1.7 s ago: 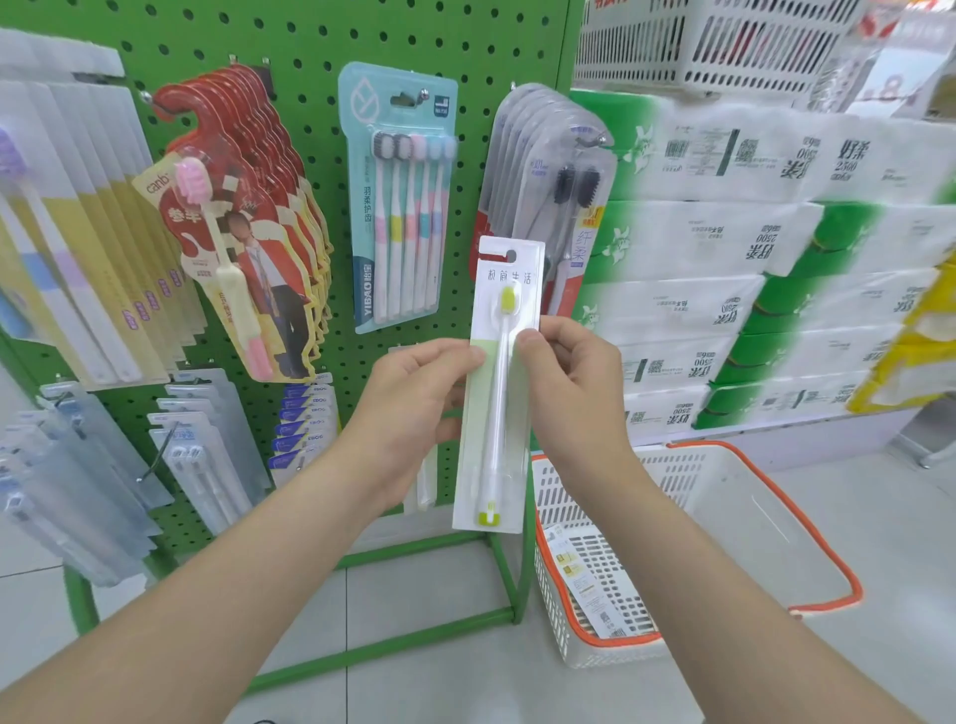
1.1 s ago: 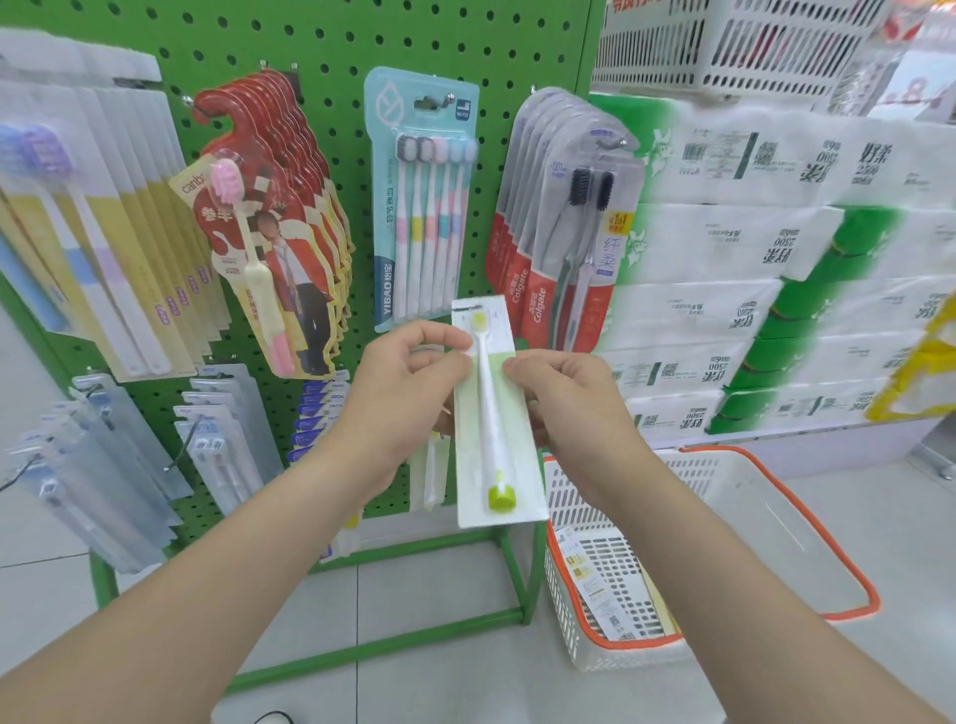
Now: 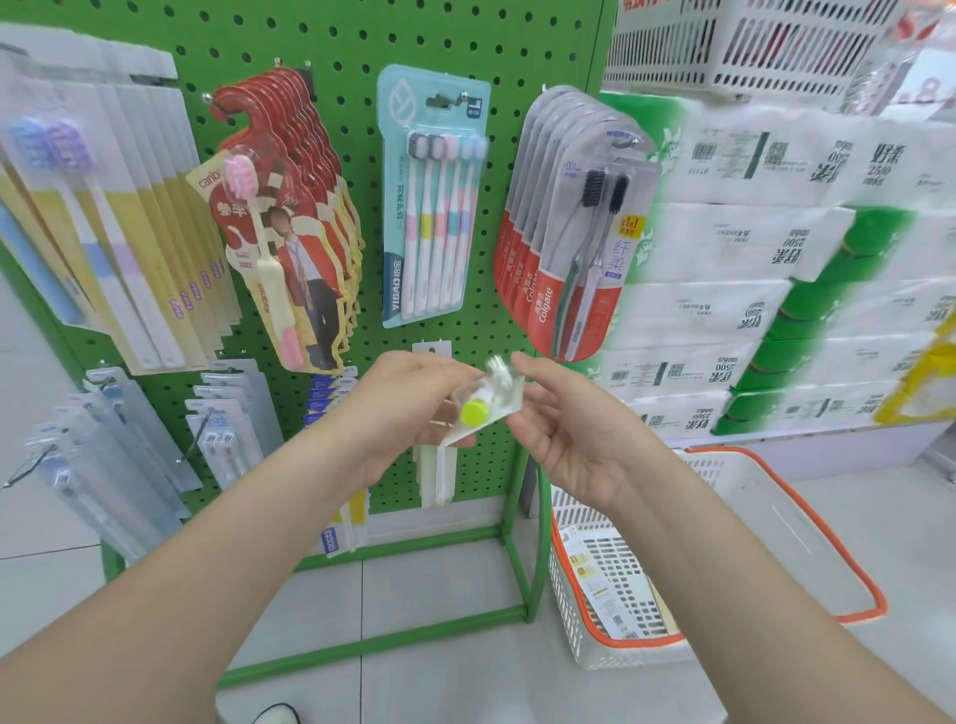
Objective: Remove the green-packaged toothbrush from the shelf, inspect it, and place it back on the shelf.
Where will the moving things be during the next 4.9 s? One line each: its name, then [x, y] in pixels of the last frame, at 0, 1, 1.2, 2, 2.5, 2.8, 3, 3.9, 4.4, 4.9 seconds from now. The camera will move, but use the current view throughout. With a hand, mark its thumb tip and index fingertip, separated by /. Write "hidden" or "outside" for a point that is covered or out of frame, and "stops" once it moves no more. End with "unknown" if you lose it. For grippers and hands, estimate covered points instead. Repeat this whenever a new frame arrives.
green-packaged toothbrush with lime head: [485, 400] [467, 447] [475, 455] [456, 479] [440, 438] [434, 439] [446, 421] [492, 377] [495, 353] [485, 338]
left hand: [477, 384]/[490, 394] [476, 417]/[478, 422] [486, 395]/[492, 423] [451, 371]/[458, 395] [470, 343]/[482, 374] [474, 345]/[485, 368] [474, 359]/[480, 372] [430, 346]/[443, 334] [411, 301]/[455, 316] [386, 303]/[426, 317]
right hand: [504, 364]/[495, 381] [481, 381]/[469, 416] [473, 384]/[469, 426] [470, 460]/[482, 450] [473, 413]/[472, 425] [511, 368]/[507, 382] [532, 354]/[520, 372] [531, 368]/[530, 384] [579, 350]/[558, 351] [613, 363]/[589, 357]

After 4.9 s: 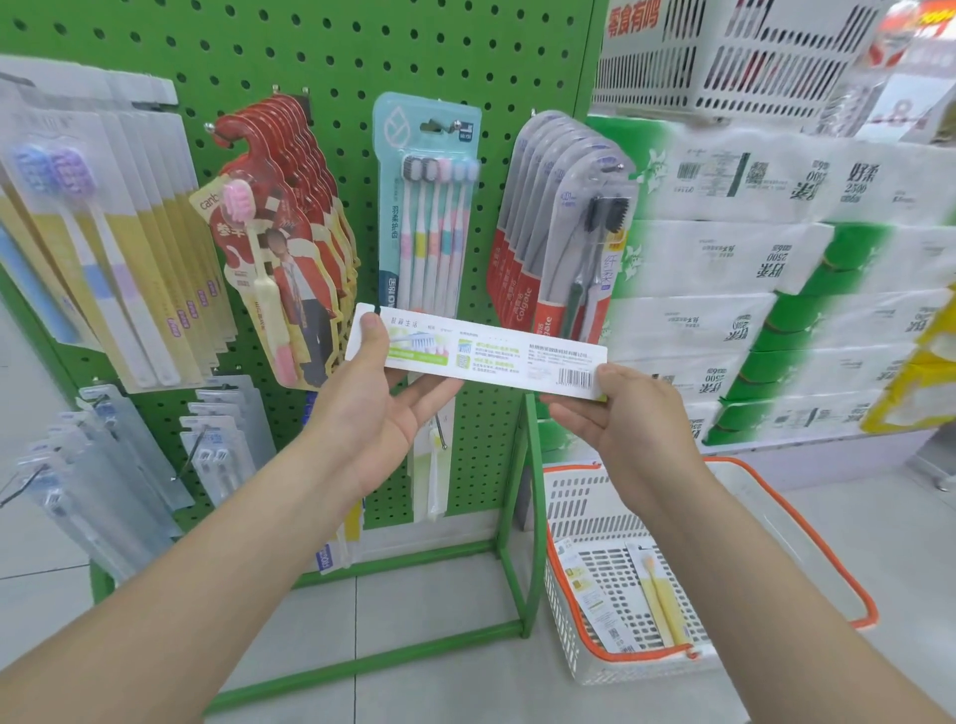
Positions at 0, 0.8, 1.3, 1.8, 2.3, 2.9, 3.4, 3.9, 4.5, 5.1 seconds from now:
green-packaged toothbrush with lime head: [478, 354] [472, 365] [489, 366] [536, 438] [522, 495] [441, 513] [416, 479] [409, 485] [433, 512] [433, 512]
green-packaged toothbrush with lime head: hidden hidden hidden hidden hidden hidden hidden [465, 472] [515, 482] [445, 469]
left hand: [381, 321]/[421, 334] [442, 306]/[438, 342] [487, 373]/[492, 359] [489, 380]/[514, 377] [435, 396]/[462, 390] [415, 437]/[441, 437] [428, 428]/[436, 431] [424, 426]/[437, 428] [454, 391]/[465, 395] [478, 376]/[488, 380]
right hand: [603, 377]/[580, 371] [582, 359]/[560, 384] [543, 384]/[555, 426] [543, 366]/[532, 355] [531, 393]/[514, 395] [463, 443]/[455, 442] [457, 402]/[438, 398] [472, 402]/[468, 406] [532, 365]/[513, 363] [530, 365]/[512, 374]

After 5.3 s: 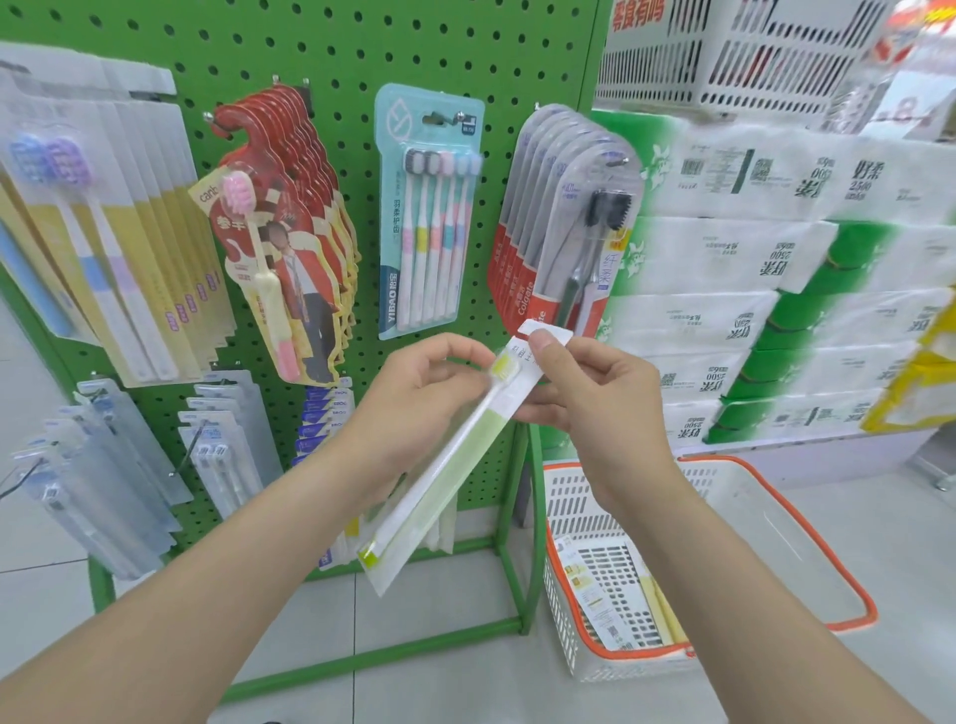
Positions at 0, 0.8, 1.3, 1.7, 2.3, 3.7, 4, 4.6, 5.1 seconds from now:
green-packaged toothbrush with lime head: [465, 454] [449, 421] [506, 353] [510, 346] [544, 336] [494, 419] [504, 416] [488, 427] [485, 401]
left hand: [486, 379]/[494, 370] [490, 366]/[497, 354] [473, 375]/[479, 346] [461, 368]/[443, 330] [479, 398]/[464, 369] [421, 329]/[448, 349] [431, 335]/[464, 347] [434, 341]/[461, 354] [428, 343]/[454, 364]
right hand: [538, 345]/[526, 355] [508, 360]/[518, 329] [556, 325]/[566, 321] [578, 327]/[566, 333] [533, 350]/[546, 333] [506, 407]/[481, 399] [519, 413]/[499, 410] [482, 389]/[461, 419] [485, 378]/[456, 399]

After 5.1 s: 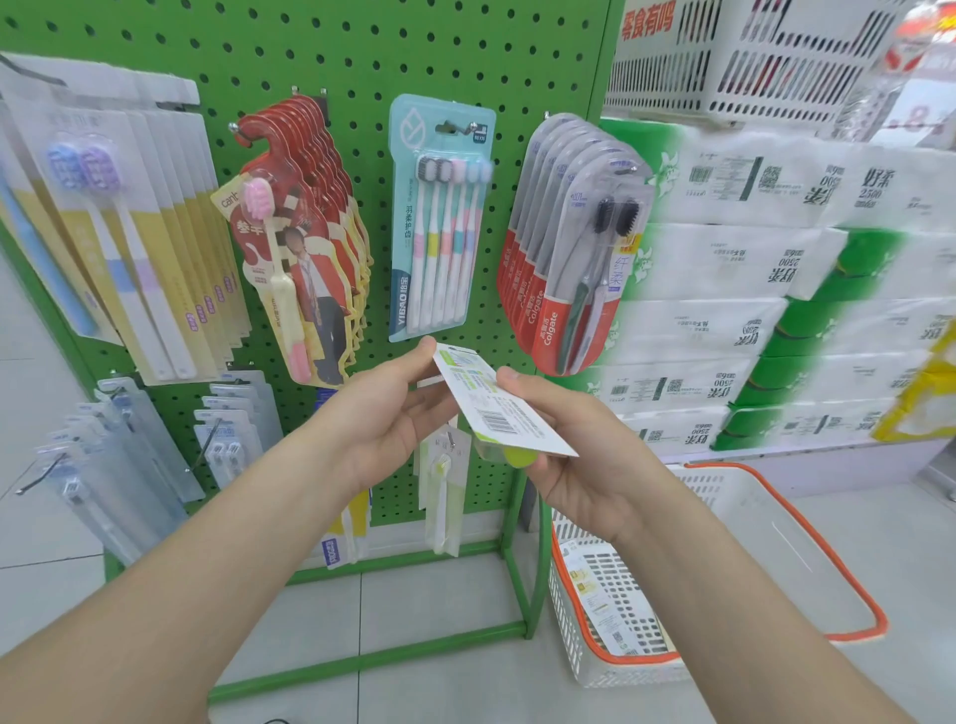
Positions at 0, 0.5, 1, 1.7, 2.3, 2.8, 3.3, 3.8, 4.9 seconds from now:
green-packaged toothbrush with lime head: [445, 496] [445, 496] [445, 496] [445, 496] [445, 496] [423, 478] [434, 476] [438, 481] hidden
green-packaged toothbrush with lime head: [493, 403] [465, 453] [448, 459] [504, 470] [496, 475] [462, 462] hidden hidden hidden
left hand: [437, 346]/[463, 367] [448, 323]/[469, 356] [465, 356]/[427, 344] [484, 397]/[478, 402] [434, 426]/[442, 425] [443, 427]/[445, 417] [440, 424]/[455, 409] [440, 423]/[451, 408] [426, 389]/[441, 387]
right hand: [493, 380]/[465, 400] [465, 436]/[451, 479] [468, 461]/[451, 487] [521, 403]/[502, 386] [505, 430]/[491, 416] [486, 422]/[460, 402] [450, 390]/[449, 385] [501, 415]/[489, 412] [483, 417]/[473, 392]

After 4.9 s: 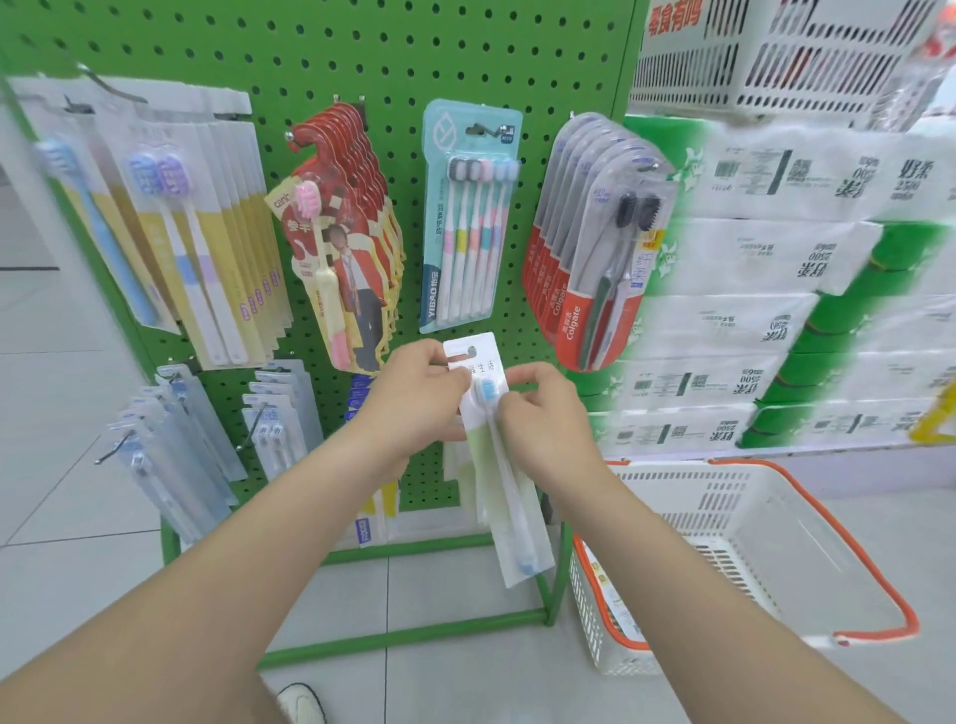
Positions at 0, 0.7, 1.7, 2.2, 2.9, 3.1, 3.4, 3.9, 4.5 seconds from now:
green-packaged toothbrush with blue head: [499, 455] [355, 416] [336, 388] [330, 411] [313, 418] [322, 449] [342, 459] [391, 490] [412, 552]
left hand: [456, 375]/[471, 374] [295, 400]/[324, 386] [274, 390]/[285, 359] [307, 389]/[313, 387] [306, 427]/[316, 420] [322, 453]/[333, 439] [341, 461]/[351, 450] [276, 413]/[318, 429] [322, 430]/[345, 456]
right hand: [510, 402]/[501, 379] [369, 405]/[360, 368] [403, 410]/[400, 378] [413, 412]/[384, 420] [407, 423]/[396, 429] [406, 480]/[390, 485] [391, 461]/[373, 474] [434, 498]/[427, 516] [382, 496]/[382, 510]

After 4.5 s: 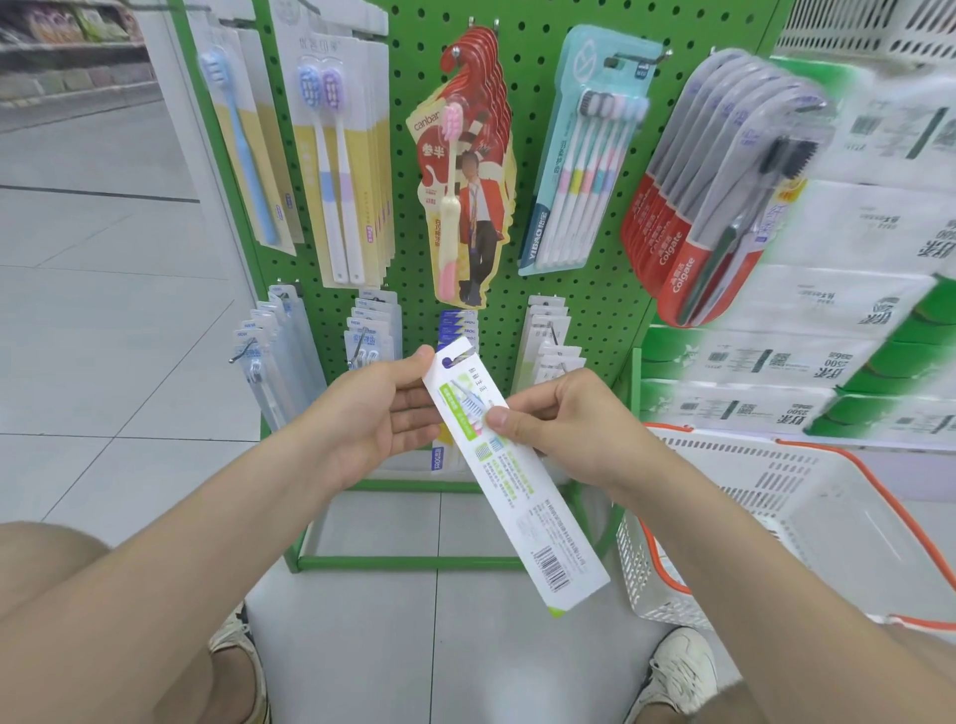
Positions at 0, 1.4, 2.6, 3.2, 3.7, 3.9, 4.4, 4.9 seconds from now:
green-packaged toothbrush with blue head: [512, 470] [475, 479] [596, 383] [567, 373] hidden hidden hidden hidden
green-packaged toothbrush with pink head: hidden hidden hidden hidden hidden [571, 396] [615, 455] [515, 441]
left hand: [435, 352]/[453, 378] [453, 399]/[473, 396] [559, 392]/[562, 331] [539, 375]/[551, 327] [529, 376]/[550, 331] [535, 367]/[561, 334] [529, 380]/[548, 375] [495, 350]/[506, 354]
right hand: [491, 417]/[488, 430] [460, 445]/[484, 447] [634, 352]/[604, 323] [598, 336]/[565, 325] [574, 317]/[570, 327] [594, 336]/[587, 333] [655, 382]/[645, 380] [543, 330]/[524, 315]

